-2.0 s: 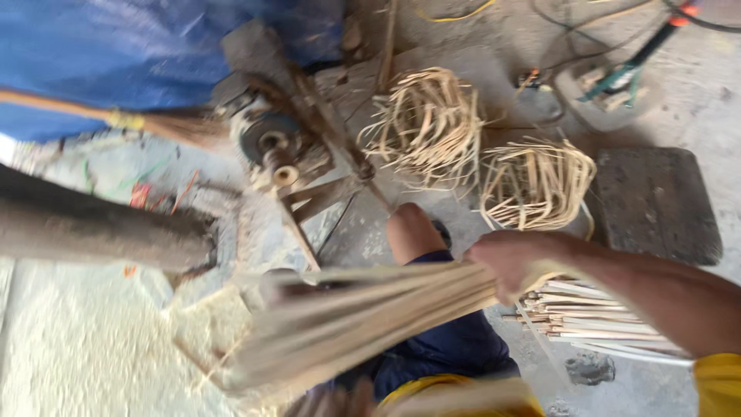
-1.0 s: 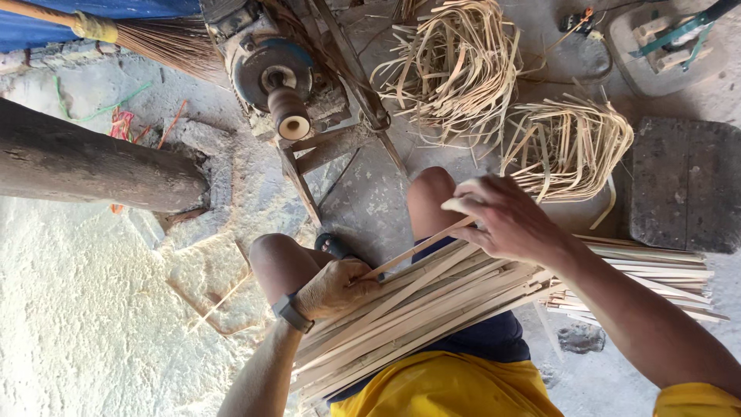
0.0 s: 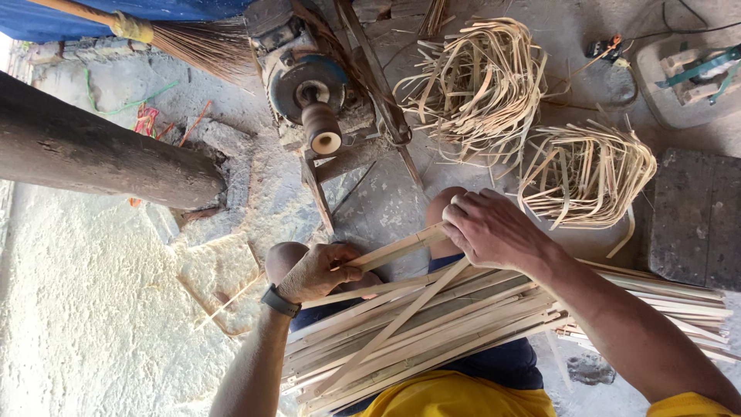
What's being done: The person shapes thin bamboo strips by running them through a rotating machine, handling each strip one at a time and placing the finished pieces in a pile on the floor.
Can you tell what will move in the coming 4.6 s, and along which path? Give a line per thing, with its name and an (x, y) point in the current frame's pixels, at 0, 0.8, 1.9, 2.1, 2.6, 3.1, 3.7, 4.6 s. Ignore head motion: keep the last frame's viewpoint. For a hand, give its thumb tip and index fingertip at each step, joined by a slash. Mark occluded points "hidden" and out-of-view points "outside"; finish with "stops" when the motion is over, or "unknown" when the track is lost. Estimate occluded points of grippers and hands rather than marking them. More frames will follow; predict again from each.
pair of thin bamboo strips: (359, 265) (305, 199) (268, 150) (274, 150) (301, 152) (321, 147) (331, 156) (305, 189)
left hand: (362, 274)/(363, 264) (312, 185)/(300, 193) (255, 121)/(249, 150) (260, 120)/(252, 147) (276, 133)/(281, 164) (297, 149)/(314, 177) (327, 182)/(342, 193) (270, 173)/(244, 176)
right hand: (451, 229)/(457, 220) (404, 171)/(418, 170) (361, 120)/(366, 138) (360, 129)/(365, 149) (353, 138)/(341, 157) (358, 139)/(348, 153) (367, 156)/(365, 184) (386, 189)/(383, 188)

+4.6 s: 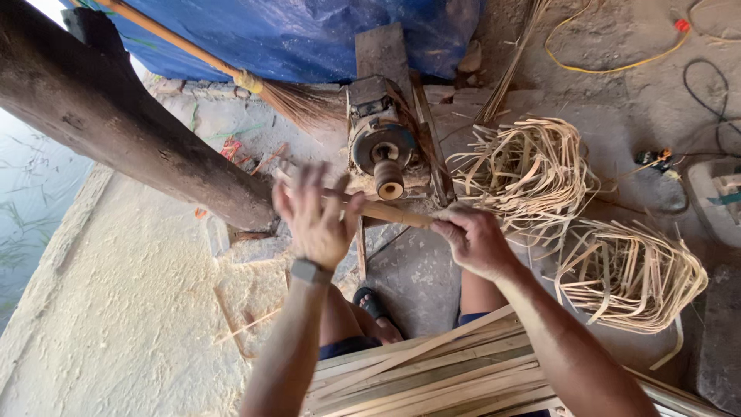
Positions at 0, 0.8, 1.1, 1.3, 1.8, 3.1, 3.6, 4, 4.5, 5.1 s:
pair of thin bamboo strips: (370, 208) (362, 171) (357, 171) (357, 173) (368, 180) (399, 199) (560, 200) (655, 237) hidden hidden
pair of thin bamboo strips: hidden hidden hidden hidden hidden hidden hidden (436, 327) (423, 309) (400, 281)
left hand: (352, 188)/(331, 187) (346, 150)/(328, 170) (340, 148)/(329, 167) (341, 148)/(328, 167) (352, 151)/(340, 171) (385, 215)/(392, 229) (413, 294)/(405, 277) (407, 343)/(404, 337) (417, 323)/(411, 321) (402, 291)/(402, 288)
right hand: (434, 225)/(432, 224) (416, 155)/(426, 168) (415, 155)/(421, 171) (417, 160)/(418, 177) (413, 185)/(398, 192) (436, 196)/(425, 222) (616, 246)/(606, 251) (646, 292)/(648, 297) (544, 233)/(543, 227) (477, 263)/(478, 256)

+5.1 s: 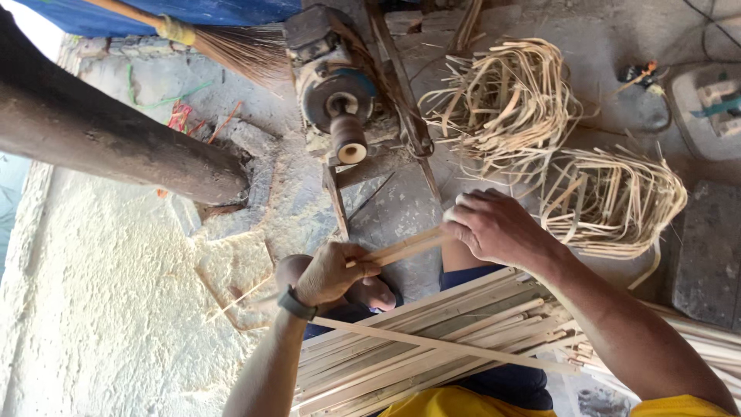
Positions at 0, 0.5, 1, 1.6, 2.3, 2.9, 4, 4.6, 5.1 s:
pair of thin bamboo strips: (370, 259) (354, 241) (334, 222) (293, 144) (306, 148) (333, 148) (291, 177) (314, 197) (314, 153)
left hand: (374, 269)/(374, 266) (359, 262)/(351, 243) (340, 246)/(339, 218) (290, 121)/(278, 143) (291, 118)/(282, 144) (312, 141)/(323, 168) (293, 183)/(312, 208) (289, 172)/(268, 180) (282, 121)/(280, 162)
right hand: (450, 230)/(451, 223) (432, 202)/(438, 199) (433, 185)/(437, 184) (374, 112)/(387, 127) (377, 133)/(373, 155) (373, 138)/(361, 159) (406, 156)/(393, 140) (392, 202)/(394, 207) (392, 129)/(408, 142)

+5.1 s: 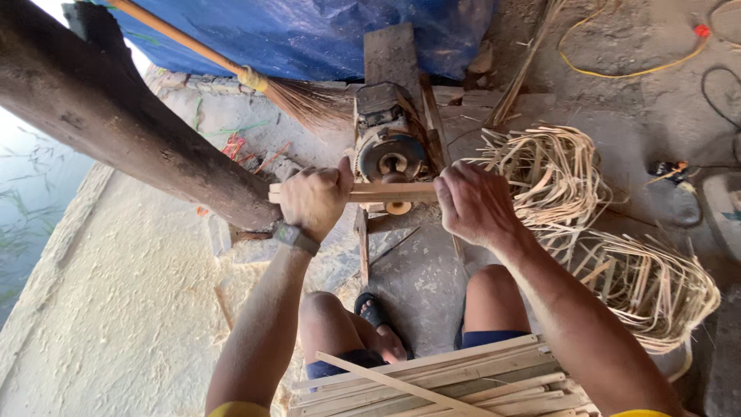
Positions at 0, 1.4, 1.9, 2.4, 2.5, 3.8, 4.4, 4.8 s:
pair of thin bamboo strips: (368, 192) (374, 188) (383, 188) (393, 199) (395, 196) (717, 252) hidden hidden
pair of thin bamboo strips: hidden hidden hidden hidden hidden (431, 349) (399, 319) (393, 322)
left hand: (348, 162)/(338, 195) (360, 161)/(345, 187) (367, 184)/(371, 203) (398, 215)/(401, 206) (392, 215)/(403, 214) (390, 349)/(390, 332) (394, 330)/(398, 322) (390, 331)/(389, 327)
right hand: (438, 182)/(450, 195) (414, 195)/(406, 217) (416, 189)/(400, 201) (428, 192)/(412, 213) (433, 191)/(423, 220) (688, 327)/(671, 331) (544, 289)/(554, 266) (473, 305)/(490, 310)

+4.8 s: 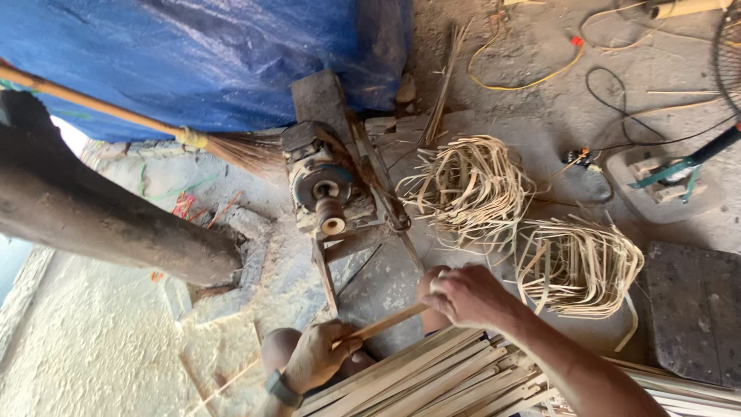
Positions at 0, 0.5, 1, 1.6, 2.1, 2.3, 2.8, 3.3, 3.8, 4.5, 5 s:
pair of thin bamboo strips: (359, 335) (356, 309) (333, 276) (298, 218) (302, 218) (309, 215) (322, 216) (336, 211) (345, 223) (282, 256) (319, 242)
left hand: (356, 343)/(356, 341) (346, 325)/(350, 311) (326, 287)/(330, 274) (299, 195)/(290, 217) (293, 197)/(288, 216) (296, 195)/(290, 214) (305, 197)/(300, 219) (319, 209)/(323, 233) (339, 230)/(346, 229) (265, 239)/(279, 255) (300, 223)/(281, 223)
right hand: (428, 301)/(446, 302) (431, 274)/(445, 273) (420, 244)/(438, 244) (369, 187)/(383, 199) (368, 192)/(374, 205) (369, 199)/(374, 211) (367, 211)/(355, 225) (365, 203)/(349, 216) (372, 210)/(366, 233) (368, 257)/(371, 232) (386, 252)/(387, 257)

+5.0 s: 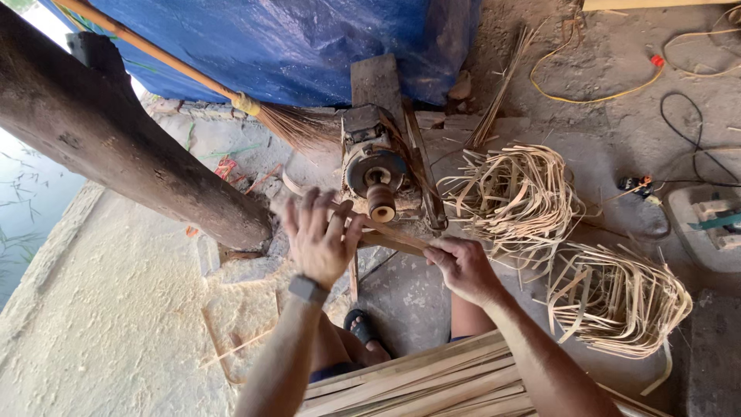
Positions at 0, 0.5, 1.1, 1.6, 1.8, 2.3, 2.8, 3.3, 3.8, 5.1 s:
pair of thin bamboo strips: (365, 229) (361, 212) (359, 197) (363, 200) (369, 202) (377, 207) (382, 206) (394, 216) (442, 240) hidden
left hand: (353, 208)/(334, 204) (354, 183)/(340, 212) (357, 177)/(340, 196) (356, 175)/(345, 193) (359, 174)/(350, 194) (361, 189)/(362, 216) (367, 199)/(377, 218) (384, 231)/(396, 241) (409, 244)/(408, 243) (402, 332)/(399, 332)
right hand: (428, 252)/(427, 257) (430, 206)/(436, 212) (422, 191)/(430, 209) (417, 205)/(421, 218) (415, 210)/(405, 224) (409, 212)/(398, 225) (413, 212)/(410, 210) (425, 219)/(423, 244) (491, 250)/(485, 257) (484, 277)/(484, 259)

